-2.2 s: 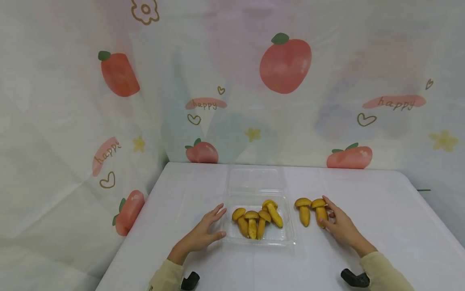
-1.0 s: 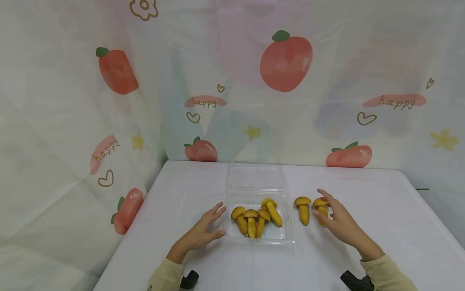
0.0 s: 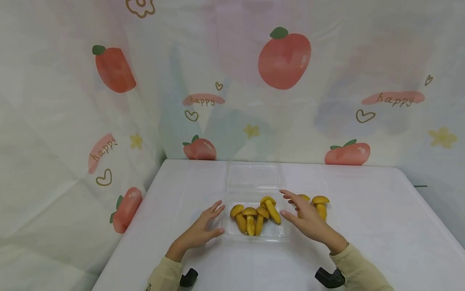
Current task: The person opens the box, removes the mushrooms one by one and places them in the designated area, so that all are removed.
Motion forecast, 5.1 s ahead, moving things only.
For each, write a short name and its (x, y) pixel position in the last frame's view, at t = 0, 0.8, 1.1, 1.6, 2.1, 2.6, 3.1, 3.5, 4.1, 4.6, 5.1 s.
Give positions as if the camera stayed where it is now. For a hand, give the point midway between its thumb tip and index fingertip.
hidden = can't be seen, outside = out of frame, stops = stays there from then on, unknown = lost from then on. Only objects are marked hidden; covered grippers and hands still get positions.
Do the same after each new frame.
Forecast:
yellow mushroom: (261, 219) (261, 219) (261, 219) (261, 220) (261, 212) (268, 203) (272, 204) (280, 200) (290, 198) (303, 197) (317, 198)
right hand: (288, 201) (269, 209) (268, 214) (270, 212) (271, 205) (275, 198) (278, 196) (287, 192) (296, 194) (309, 193) (324, 195)

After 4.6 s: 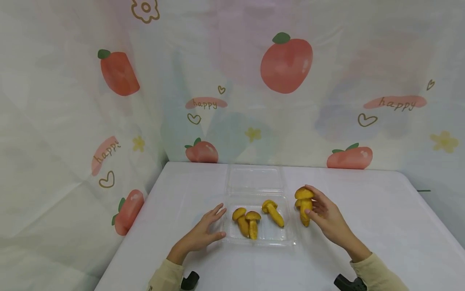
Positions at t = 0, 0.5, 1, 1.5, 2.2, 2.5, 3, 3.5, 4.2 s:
yellow mushroom: (305, 200) (319, 202) (334, 204) (343, 210) (344, 215) stops
right hand: (311, 197) (326, 198) (340, 200) (349, 205) (350, 211) (348, 209) (349, 210) (350, 209) (357, 207)

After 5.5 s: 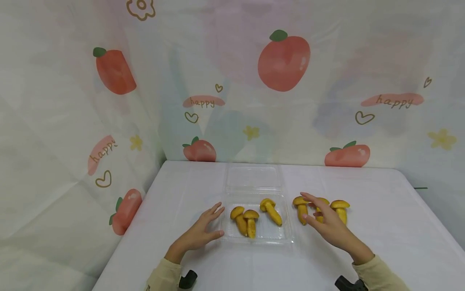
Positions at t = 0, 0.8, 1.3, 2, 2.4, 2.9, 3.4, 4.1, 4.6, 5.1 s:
yellow mushroom: (271, 210) (271, 210) (271, 210) (269, 210) (270, 207) (273, 202) (278, 195) (298, 200) (322, 205) (335, 209)
right hand: (308, 204) (284, 203) (274, 208) (274, 209) (275, 205) (281, 197) (284, 189) (305, 195) (329, 201) (341, 203)

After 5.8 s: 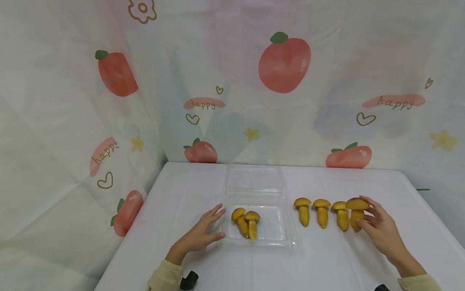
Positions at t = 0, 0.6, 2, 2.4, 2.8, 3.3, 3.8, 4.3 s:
yellow mushroom: (357, 213) (371, 216) (363, 216) stops
right hand: (363, 206) (378, 208) (373, 209) stops

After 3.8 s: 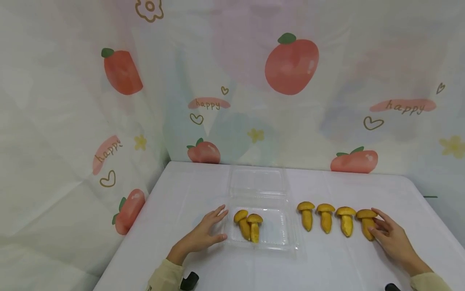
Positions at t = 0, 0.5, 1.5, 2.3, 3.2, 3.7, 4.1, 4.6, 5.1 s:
right hand: (377, 214) (377, 214) (382, 213) (362, 205) (316, 207) (293, 214) (276, 217) (266, 219) (261, 222)

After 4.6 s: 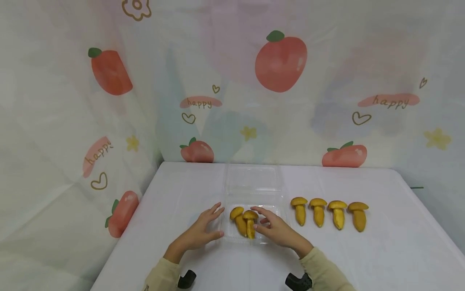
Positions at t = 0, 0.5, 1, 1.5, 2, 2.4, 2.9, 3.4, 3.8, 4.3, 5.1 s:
yellow mushroom: (250, 223) (250, 224) (249, 221) (251, 213) (260, 208) (275, 205) (292, 205) (311, 206) (319, 207) (333, 206) (358, 207)
right hand: (260, 216) (255, 219) (253, 219) (256, 212) (265, 207) (280, 203) (297, 203) (316, 204) (324, 204) (337, 204) (362, 206)

